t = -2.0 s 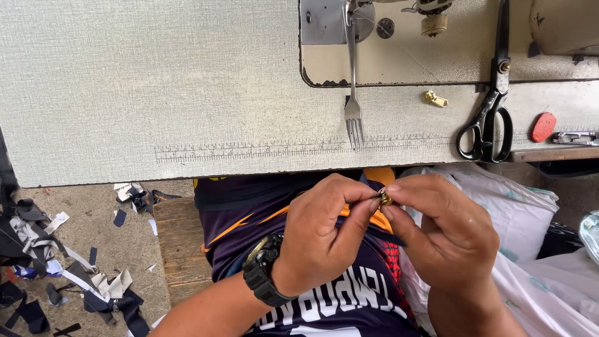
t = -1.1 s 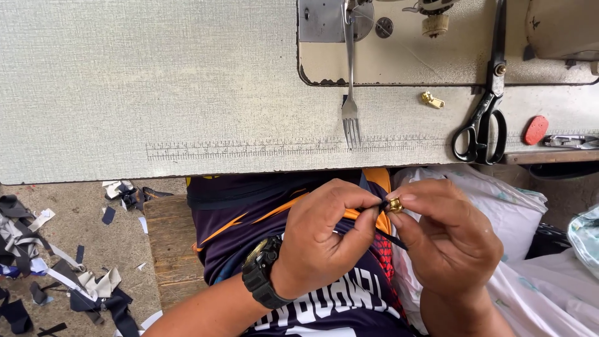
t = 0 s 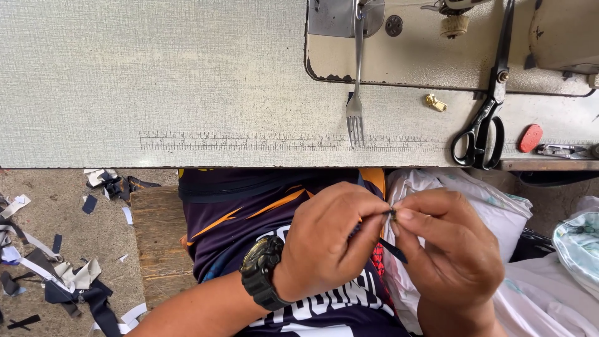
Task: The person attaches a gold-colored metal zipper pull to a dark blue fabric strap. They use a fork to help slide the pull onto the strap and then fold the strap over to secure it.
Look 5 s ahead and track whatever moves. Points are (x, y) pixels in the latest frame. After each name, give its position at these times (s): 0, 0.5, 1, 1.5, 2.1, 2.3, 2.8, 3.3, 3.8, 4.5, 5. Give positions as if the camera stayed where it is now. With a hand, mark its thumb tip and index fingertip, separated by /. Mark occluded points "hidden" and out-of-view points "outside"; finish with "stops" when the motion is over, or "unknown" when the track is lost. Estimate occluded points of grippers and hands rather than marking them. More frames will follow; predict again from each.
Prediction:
gold zipper pull: (393, 214) (410, 208) (403, 215) (399, 220) (398, 213) (390, 208) (368, 174) (368, 191) (375, 204) (382, 210) (392, 222)
dark blue fabric strap: (392, 250) (392, 246) (392, 254) (394, 257) (396, 247) (397, 229) (377, 202) (390, 193) (394, 193) (396, 191) (389, 187)
left hand: (382, 213)/(387, 207) (379, 213)/(382, 207) (380, 214)/(381, 212) (383, 218)/(384, 211) (390, 217)/(389, 209) (380, 205)/(380, 198) (362, 181)/(360, 184) (363, 196)/(364, 191) (368, 206)/(370, 200) (375, 213)/(377, 208) (385, 224)/(386, 216)
right hand: (395, 217)/(403, 216) (406, 216)/(420, 203) (398, 223)/(414, 208) (394, 227)/(410, 217) (395, 232)/(411, 199) (397, 223)/(415, 192) (408, 219)/(407, 192) (396, 213)/(401, 221) (388, 223)/(396, 229) (398, 225)/(390, 225) (400, 228)/(399, 214)

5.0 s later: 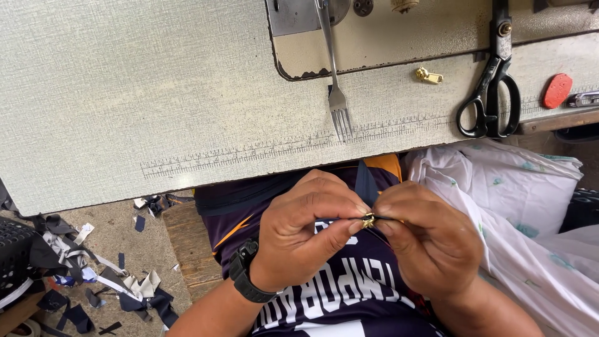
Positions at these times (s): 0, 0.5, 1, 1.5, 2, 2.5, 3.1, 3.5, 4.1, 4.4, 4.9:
gold zipper pull: (369, 221) (370, 223) (362, 174) (368, 206) (372, 208) (367, 229) (359, 186) (346, 148) (349, 145) stops
dark blue fabric strap: (366, 183) (376, 183) (363, 189) (372, 177) (372, 179) (359, 177) (362, 168) (348, 172) stops
left hand: (362, 224)/(362, 216) (364, 224)/(365, 216) (354, 181)/(357, 165) (367, 212)/(370, 198) (370, 217)/(370, 204) (367, 230)/(370, 222) (357, 195)/(360, 176) (340, 151)/(345, 150) (341, 148)/(345, 153) stops
right hand: (385, 224)/(383, 209) (390, 222)/(382, 217) (371, 176)/(372, 177) (380, 206)/(379, 201) (385, 204)/(383, 205) (381, 227)/(382, 221) (373, 187)/(371, 189) (359, 148)/(356, 149) stops

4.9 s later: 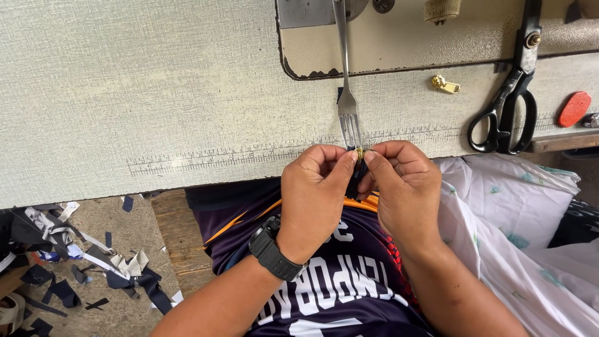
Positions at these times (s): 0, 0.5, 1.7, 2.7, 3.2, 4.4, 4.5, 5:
dark blue fabric strap: (357, 178) (357, 179) (352, 176) (357, 176) (362, 180) (363, 177) (365, 176) (370, 175)
left hand: (352, 154)/(355, 162) (355, 157)/(359, 164) (346, 155)/(345, 156) (350, 154)/(351, 159) (349, 157)/(350, 161) (348, 156)/(348, 154) (347, 156)/(348, 152) (359, 154)/(368, 145)
right hand: (368, 153)/(368, 156) (370, 153)/(371, 154) (365, 159)/(365, 159) (368, 151)/(365, 151) (375, 158)/(362, 162) (378, 151)/(366, 156) (378, 149)/(369, 153) (383, 147)/(375, 152)

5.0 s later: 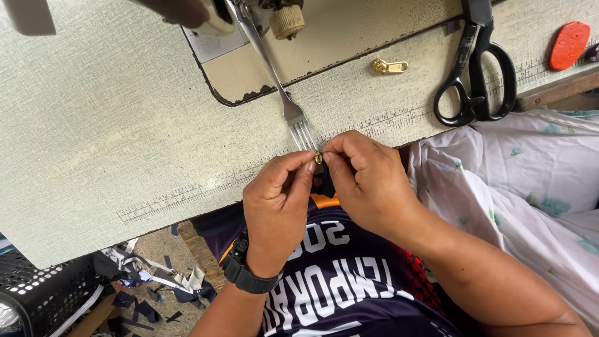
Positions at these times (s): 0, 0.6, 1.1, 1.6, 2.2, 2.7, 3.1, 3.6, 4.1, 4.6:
gold zipper pull: (318, 158) (323, 155) (320, 158) (319, 159) (325, 187) (330, 213) (324, 224) (331, 234) (336, 242) (317, 250)
dark blue fabric strap: (324, 181) (323, 176) (324, 183) (324, 184) (330, 205) (336, 192) (337, 199) (338, 202) (344, 204) (333, 206)
left hand: (308, 163)/(314, 152) (312, 156)/(319, 146) (313, 164)/(318, 150) (308, 165)/(315, 153) (312, 192)/(317, 185) (322, 223)/(323, 212) (324, 236)/(316, 224) (330, 241)/(327, 231) (335, 248)/(330, 241) (330, 252)/(319, 243)
right hand: (333, 149)/(325, 156) (338, 144)/(331, 150) (337, 152)/(331, 158) (337, 152)/(328, 158) (342, 183)/(335, 184) (346, 219)/(346, 213) (348, 234)/(352, 206) (351, 240)/(358, 206) (355, 241)/(364, 227) (348, 248)/(355, 224)

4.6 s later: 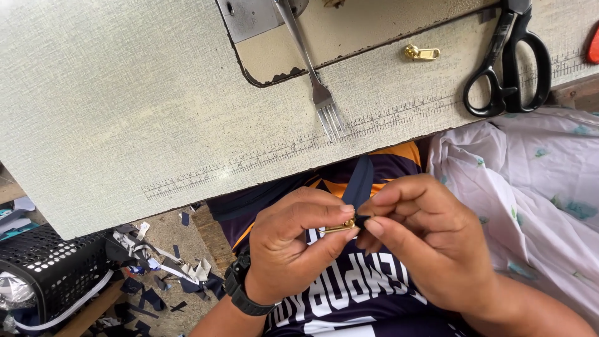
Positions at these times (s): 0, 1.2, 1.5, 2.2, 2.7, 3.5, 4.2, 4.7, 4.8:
gold zipper pull: (343, 226) hidden hidden (343, 218) (347, 249) (356, 270) (334, 239) (348, 233) (352, 238)
dark blue fabric strap: (359, 184) (359, 187) (357, 188) (352, 187) (344, 188) (354, 202) (354, 192) (368, 181) (368, 180)
left hand: (355, 229)/(346, 218) (354, 230)/(351, 219) (350, 238)/(351, 229) (340, 221)/(346, 210) (335, 255)/(350, 237) (359, 275)/(357, 261) (338, 249)/(332, 232) (349, 242)/(348, 228) (351, 241)/(348, 232)
right hand: (372, 228)/(380, 204) (365, 215)/(364, 225) (357, 238)/(371, 249) (349, 217)/(350, 224) (375, 249)/(366, 244) (373, 283)/(369, 261) (350, 232)/(345, 225) (352, 226)/(353, 212) (349, 226)/(358, 222)

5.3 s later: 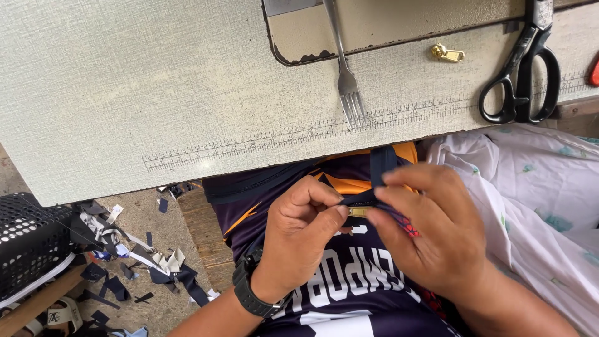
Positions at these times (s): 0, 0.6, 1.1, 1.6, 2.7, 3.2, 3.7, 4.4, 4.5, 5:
gold zipper pull: (357, 213) (363, 226) (358, 226) (335, 238) (323, 250) (328, 257) (329, 253) (324, 247) (324, 249) (324, 242)
dark blue fabric strap: (382, 172) (365, 181) (353, 182) (350, 188) (327, 191) (333, 190) stops
left hand: (345, 208)/(338, 213) (355, 220)/(351, 227) (346, 220)/(344, 230) (326, 238)/(321, 247) (315, 249)/(306, 261) (317, 250)/(300, 269) (318, 252)/(300, 269) (316, 245)/(300, 265) (317, 243)/(303, 264) (318, 244)/(305, 268)
right hand: (369, 213)/(382, 193) (369, 230)/(381, 232) (372, 227)/(370, 226) (345, 234)/(346, 233) (322, 255)/(323, 247) (331, 265)/(327, 245) (330, 257)/(332, 249) (329, 251)/(326, 242) (327, 252)/(326, 244) (328, 245)/(329, 242)

